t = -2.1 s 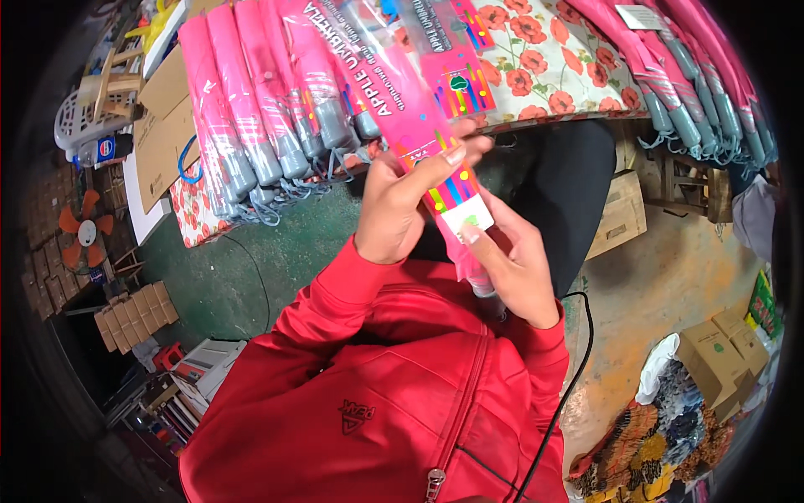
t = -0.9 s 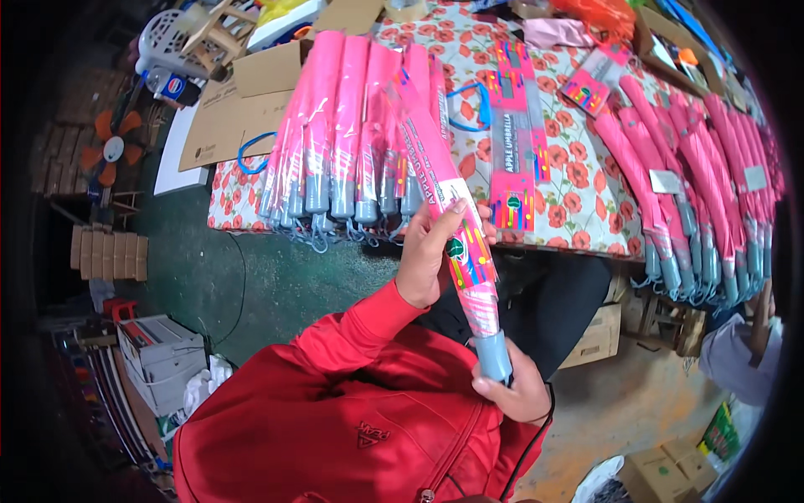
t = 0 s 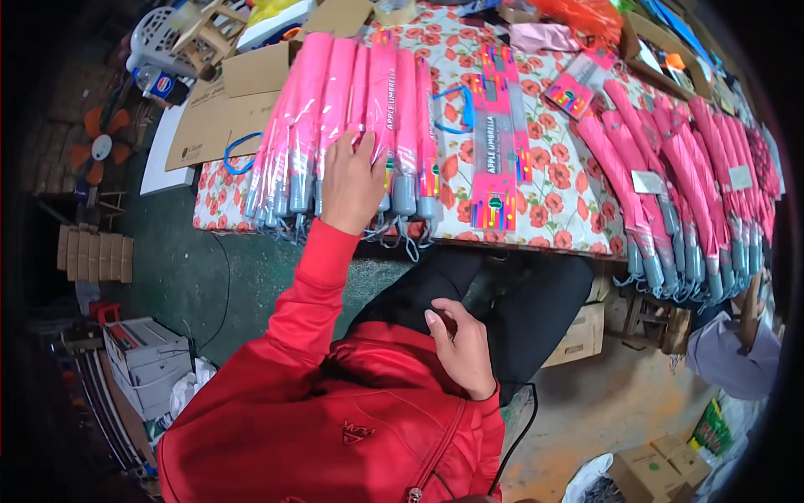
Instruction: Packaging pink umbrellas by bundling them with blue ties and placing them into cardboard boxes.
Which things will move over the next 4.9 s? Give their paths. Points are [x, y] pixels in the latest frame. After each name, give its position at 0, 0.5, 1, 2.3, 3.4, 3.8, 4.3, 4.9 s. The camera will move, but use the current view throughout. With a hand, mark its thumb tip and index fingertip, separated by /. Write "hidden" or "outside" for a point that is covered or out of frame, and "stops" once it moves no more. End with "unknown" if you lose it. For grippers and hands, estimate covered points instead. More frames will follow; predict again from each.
pink folded umbrella with grey handle: [622, 195] [622, 195] [622, 195] [611, 201] [587, 213] [565, 242] [497, 247] [503, 251]
printed plastic umbrella sleeve: [494, 145] [492, 150] [490, 147] [482, 145] [479, 177] [459, 133] [452, 107] [450, 109]
left hand: [380, 157]/[375, 133] [482, 205]/[460, 205] [475, 203]/[459, 202] [460, 192]/[447, 199] [423, 166]/[439, 143] [398, 103]/[418, 88] [405, 60]/[431, 74] [414, 70]/[437, 85]
right hand: [434, 319]/[439, 309] [443, 318]/[446, 309] [520, 261]/[518, 254] [624, 273]/[638, 268] [523, 310]/[534, 293] [519, 364]/[527, 361] [505, 371]/[520, 361] [515, 362]/[531, 349]

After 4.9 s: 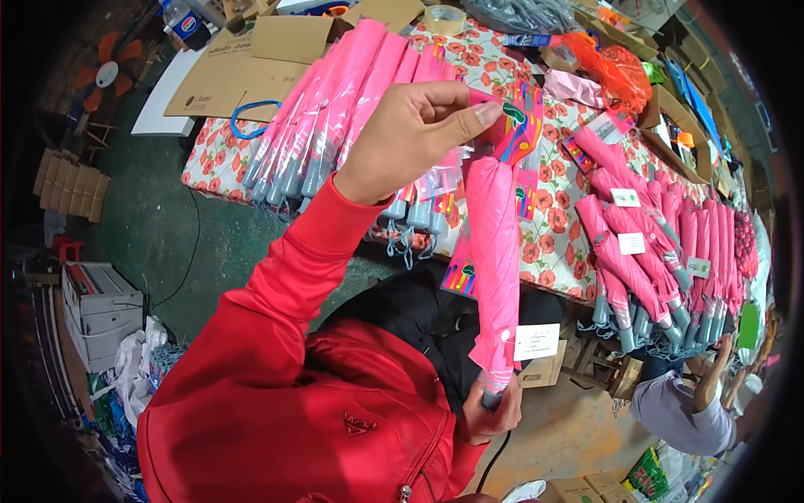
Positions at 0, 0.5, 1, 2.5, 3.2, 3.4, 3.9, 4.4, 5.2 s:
pink folded umbrella with grey handle: [496, 277] [495, 275] [479, 269] [488, 240] [430, 224] [466, 222] [455, 248] [437, 250] [456, 264]
printed plastic umbrella sleeve: [490, 138] [489, 138] [474, 145] [493, 121] [418, 127] [466, 169] [455, 208] [433, 144] [471, 193]
left hand: [490, 101]/[498, 118] [483, 107]/[486, 118] [478, 155]/[484, 128] [429, 182]/[480, 154] [400, 211]/[476, 189] [452, 277]/[496, 264] [430, 335]/[482, 340] [428, 146]/[464, 153] [474, 208]/[486, 226]
right hand: [486, 380]/[506, 370] [488, 376]/[508, 369] [465, 370]/[484, 359] [467, 364]/[443, 349] [467, 344]/[429, 345] [476, 332]/[463, 314] [461, 349]/[433, 345] [457, 359]/[419, 362] [470, 308]/[469, 286]

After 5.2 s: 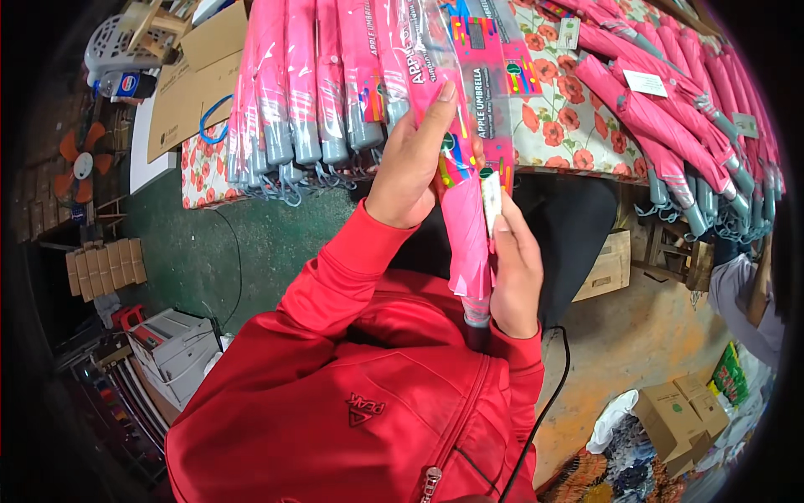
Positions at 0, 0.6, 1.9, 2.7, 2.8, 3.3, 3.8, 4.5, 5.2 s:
pink folded umbrella with grey handle: [455, 170] [480, 161] [407, 150] [427, 153] [425, 165] [439, 184] [441, 176] [486, 203] [476, 184]
printed plastic umbrella sleeve: [437, 82] [477, 101] [357, 86] [408, 117] [387, 110] [427, 148] [435, 152] [481, 174] [469, 160]
left hand: [446, 97]/[474, 114] [486, 131]/[504, 148] [400, 102]/[413, 101] [447, 154]/[461, 141] [428, 133]/[444, 120] [451, 144]/[467, 132] [464, 155]/[473, 150] [498, 176]/[515, 177] [487, 164]/[503, 147]
right hand: [495, 218]/[490, 193] [481, 236]/[487, 208] [467, 245]/[474, 234] [461, 272]/[481, 253] [470, 277]/[488, 260] [461, 307]/[477, 274] [486, 286]/[473, 259] [503, 281]/[493, 259] [487, 302]/[496, 232]

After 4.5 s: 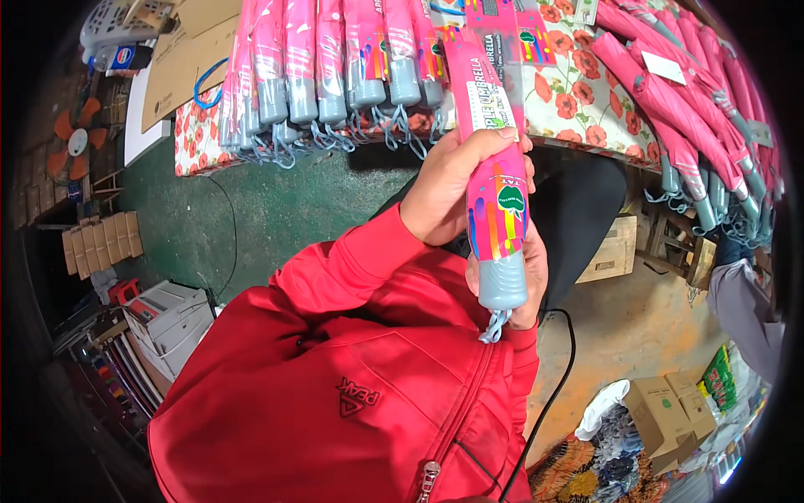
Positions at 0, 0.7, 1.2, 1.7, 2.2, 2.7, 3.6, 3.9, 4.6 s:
pink folded umbrella with grey handle: [492, 170] [489, 148] [482, 137] [487, 144] [488, 141] [482, 136] [465, 124] [463, 110] [429, 58]
printed plastic umbrella sleeve: [489, 138] [480, 122] [467, 102] [471, 110] [471, 110] [469, 105] [450, 91] [449, 77] [420, 30]
left hand: [508, 141]/[525, 144] [496, 125]/[513, 111] [491, 115]/[503, 96] [491, 116]/[506, 114] [494, 120]/[503, 112] [482, 107]/[500, 109] [470, 108]/[486, 99] [475, 107]/[495, 102] [456, 114]/[422, 51]
right hand: [507, 254]/[497, 230] [492, 275]/[503, 201] [492, 241]/[528, 197] [481, 246]/[513, 185] [506, 242]/[533, 199] [504, 247]/[530, 210] [488, 254]/[495, 210] [463, 270]/[465, 228] [440, 234]/[450, 198]

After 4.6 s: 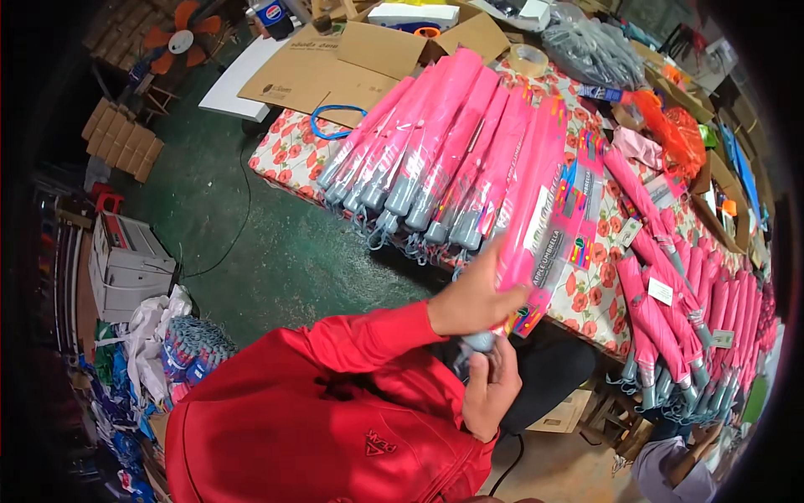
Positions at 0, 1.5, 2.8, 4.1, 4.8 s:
pink folded umbrella with grey handle: [518, 233] [493, 151] stops
printed plastic umbrella sleeve: [528, 214] [505, 140] stops
pink folded umbrella with grey handle: [666, 314] [666, 314] [666, 314] [671, 323] [662, 332]
printed plastic umbrella sleeve: [553, 251] [562, 224] [569, 202] [553, 265] [553, 262]
left hand: [525, 290]/[526, 236] [549, 268]/[540, 271] [545, 226]/[545, 224] [541, 278]/[548, 277] [540, 271]/[547, 272]
right hand: [470, 360]/[486, 339] [496, 365]/[504, 353] unknown

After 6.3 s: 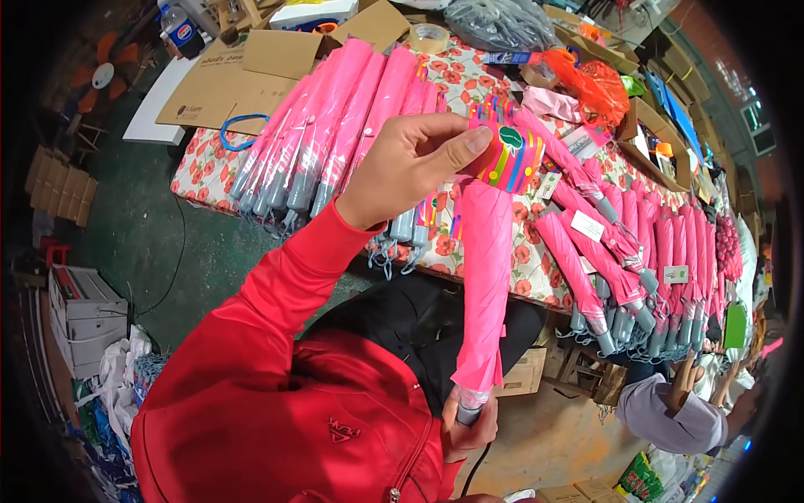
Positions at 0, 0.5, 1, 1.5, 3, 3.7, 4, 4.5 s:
pink folded umbrella with grey handle: [484, 296] [476, 292] [477, 284] [467, 285] [482, 248] [426, 271] [430, 293] [433, 287]
printed plastic umbrella sleeve: [502, 153] [493, 146] [496, 143] [491, 148] [493, 186] [432, 162] [455, 202] [453, 208]
left hand: [484, 144]/[489, 149] [493, 161]/[494, 152] [490, 181]/[500, 151] [487, 176]/[490, 160] [476, 289]/[504, 268] [444, 210]/[464, 213] [455, 245]/[466, 242] [458, 248]/[466, 245]
right hand: [454, 394]/[483, 383] [445, 383]/[472, 373] [434, 383]/[448, 374] [440, 373]/[451, 363] [471, 357]/[439, 346] [455, 343]/[437, 329] [459, 331]/[444, 317] [449, 330]/[452, 309]

